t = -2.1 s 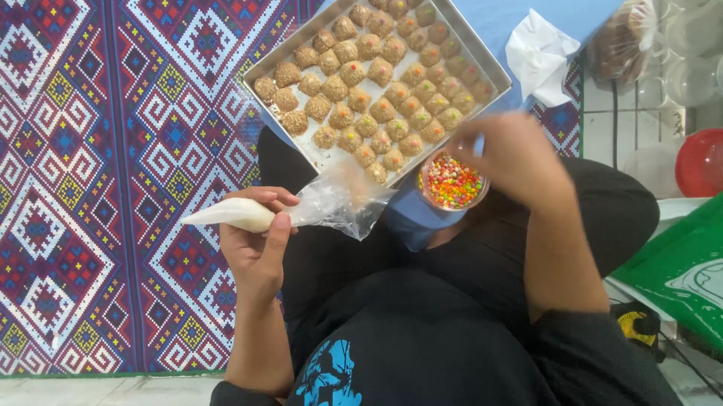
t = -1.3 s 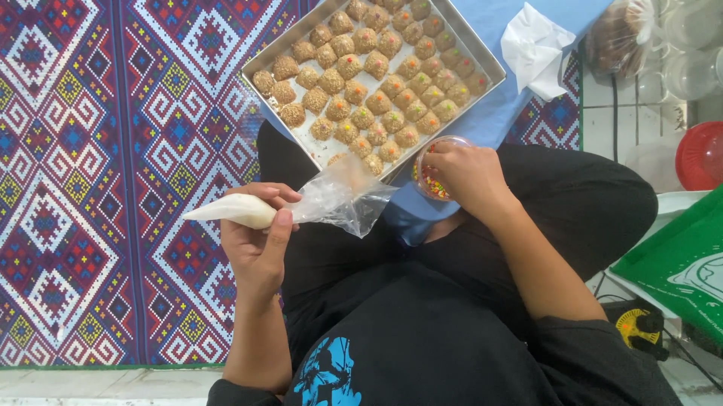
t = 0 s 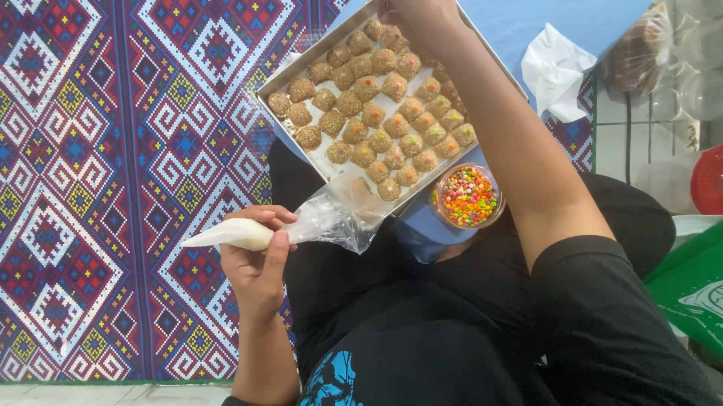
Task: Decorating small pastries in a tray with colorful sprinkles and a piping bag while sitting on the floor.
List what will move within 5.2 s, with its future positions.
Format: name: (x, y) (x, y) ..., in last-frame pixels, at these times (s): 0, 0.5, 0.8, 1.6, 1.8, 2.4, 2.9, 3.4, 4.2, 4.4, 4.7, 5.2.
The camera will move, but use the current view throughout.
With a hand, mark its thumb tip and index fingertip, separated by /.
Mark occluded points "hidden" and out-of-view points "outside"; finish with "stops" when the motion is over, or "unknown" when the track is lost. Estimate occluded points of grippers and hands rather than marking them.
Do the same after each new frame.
clear piping bag with white icing: (262, 236) (263, 234) (262, 233) (263, 243) (274, 251) (294, 271) (294, 280) (284, 279) (257, 251) (255, 247) stops
left hand: (283, 231)/(271, 219) (285, 229)/(274, 217) (283, 228)/(275, 214) (285, 237)/(276, 222) (296, 245)/(287, 229) (319, 265)/(312, 252) (318, 274)/(311, 262) (307, 273)/(302, 261) (279, 246)/(268, 235) (276, 240)/(264, 231) stops
right hand: (387, 23)/(387, 25) (385, 25)/(387, 27) (386, 24)/(384, 27) (441, 133)/(444, 123) (477, 206)/(473, 203) (446, 198)/(441, 187) (451, 196)/(448, 190) (457, 185)/(457, 179) (376, 29)/(379, 37) (364, 26)/(362, 29) (362, 23)/(353, 31) (364, 25)/(358, 33)

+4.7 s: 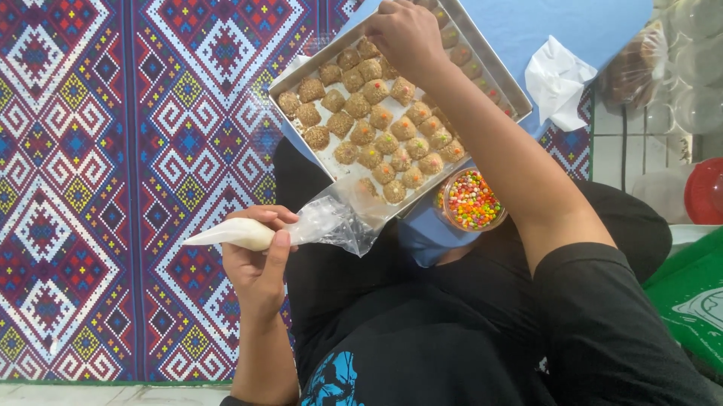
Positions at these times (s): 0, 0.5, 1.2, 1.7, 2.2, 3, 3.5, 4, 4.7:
clear piping bag with white icing: (263, 236) (265, 235) (268, 244) (309, 265) (305, 273) (289, 231) (287, 216) stops
left hand: (284, 230)/(272, 219) (287, 231)/(276, 219) (291, 238)/(279, 227) (332, 260)/(325, 247) (328, 266)/(321, 253) (309, 227)/(300, 216) (307, 212)/(297, 201) stops
right hand: (373, 27)/(364, 34) (375, 29)/(368, 37) (454, 65)/(455, 92) (457, 201)/(452, 195) (469, 199)/(466, 189) unknown

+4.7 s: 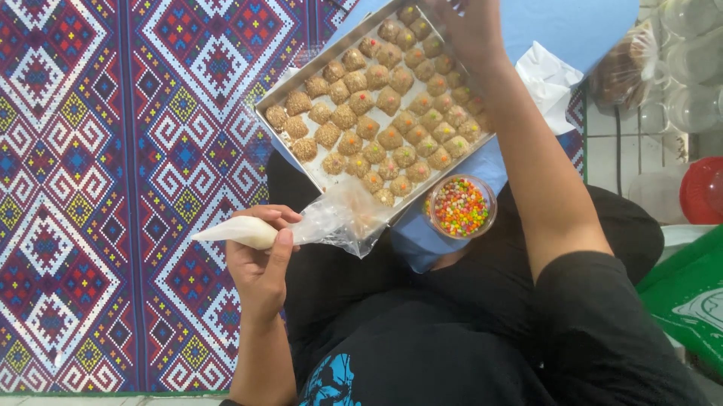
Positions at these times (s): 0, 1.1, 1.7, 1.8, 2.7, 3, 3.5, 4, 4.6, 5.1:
clear piping bag with white icing: (267, 235) (288, 276) (283, 261) (280, 256) (261, 243) (261, 243) (261, 243) (261, 244) (285, 266) (299, 279)
left hand: (287, 230)/(278, 220) (310, 269)/(303, 255) (305, 256)/(295, 244) (301, 252)/(292, 242) (282, 239)/(271, 227) (282, 239)/(272, 229) (282, 238)/(271, 227) (281, 239)/(271, 228) (306, 259)/(299, 247) (317, 272)/(313, 259)

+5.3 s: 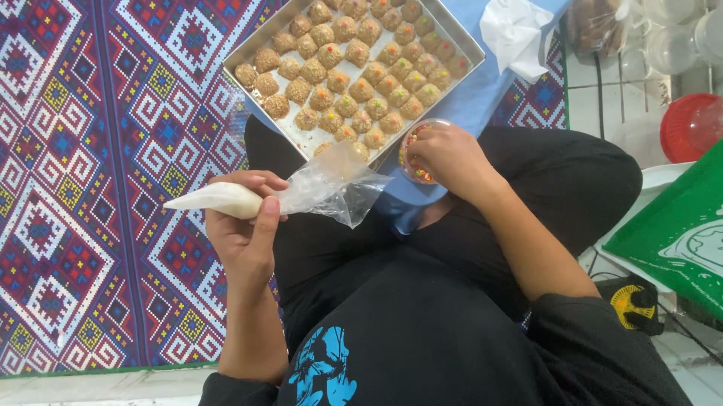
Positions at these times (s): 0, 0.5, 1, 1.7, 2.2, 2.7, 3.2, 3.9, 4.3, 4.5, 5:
clear piping bag with white icing: (252, 201) (233, 197) (219, 193) (219, 192) (218, 193) (238, 193) (242, 197) (223, 195) (213, 194) stops
left hand: (270, 195)/(264, 182) (254, 192)/(242, 182) (239, 189)/(226, 177) (239, 187)/(226, 175) (238, 187)/(225, 176) (257, 187)/(250, 174) (260, 189)/(253, 176) (244, 189)/(232, 179) (234, 187)/(222, 178) stops
right hand: (416, 164)/(414, 160) (384, 65)/(394, 72) (335, 19)/(333, 27) (330, 24)/(331, 31) outside (429, 130)/(431, 127) (411, 156)/(413, 155) (352, 20)/(353, 21) (308, 15)/(309, 14) (299, 22)/(300, 18) (302, 24)/(304, 22)

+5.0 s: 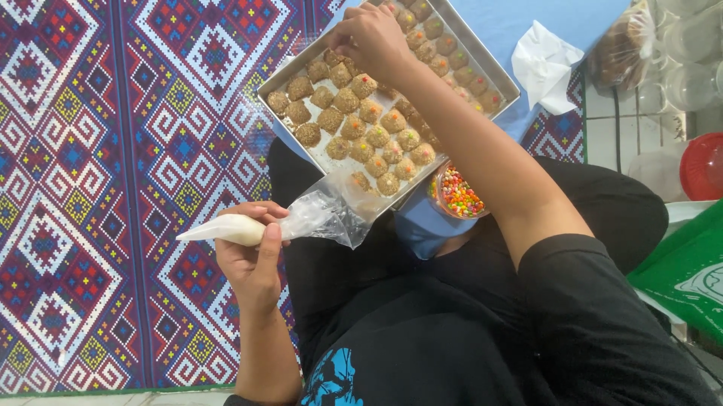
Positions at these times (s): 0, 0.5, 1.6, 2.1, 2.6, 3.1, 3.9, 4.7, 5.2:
clear piping bag with white icing: (255, 230) (256, 230) (304, 243) (307, 244) (300, 246) (287, 248) (259, 242) (246, 238) (248, 240)
left hand: (275, 224)/(263, 213) (275, 224)/(264, 215) (324, 234)/(319, 223) (328, 237)/(320, 225) (318, 240)/(312, 228) (304, 239)/(299, 227) (278, 230)/(266, 224) (265, 228)/(254, 222) (267, 230)/(255, 224)
right hand: (333, 49)/(335, 47) (333, 50)/(337, 49) (462, 194)/(452, 187) (453, 197)/(450, 190) (459, 192)/(460, 187) (472, 164)/(471, 153) (354, 60)/(353, 63) (346, 56)/(343, 68) (363, 55)/(348, 73)

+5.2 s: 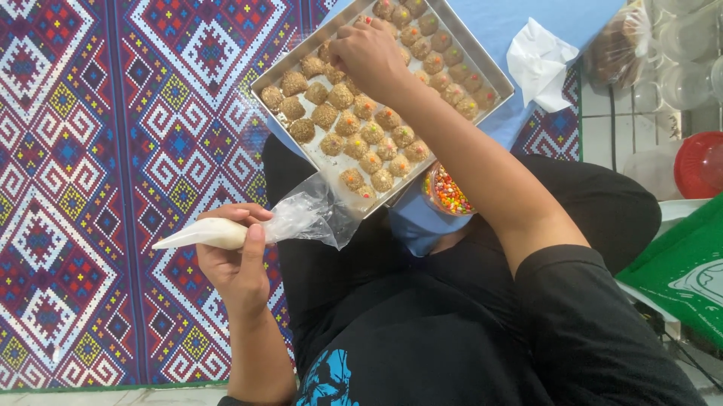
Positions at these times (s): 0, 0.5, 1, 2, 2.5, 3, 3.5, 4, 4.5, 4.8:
clear piping bag with white icing: (238, 233) (240, 235) (260, 242) (260, 252) stops
left hand: (257, 224)/(245, 218) (259, 226)/(247, 218) (279, 228)/(273, 220) (281, 239)/(273, 229) (280, 240)/(273, 229) (283, 239)/(275, 230) (281, 240)/(274, 231) (279, 240)/(271, 231) (273, 236)/(267, 231) (274, 235)/(268, 231)
right hand: (357, 51)/(342, 69) (342, 56)/(341, 60) (455, 161)/(449, 156) (457, 177)/(454, 167) (454, 178)/(452, 169) (454, 178)/(452, 170) (454, 177)/(451, 169) (461, 164)/(457, 157) (446, 188)/(436, 180) (440, 189)/(438, 183)

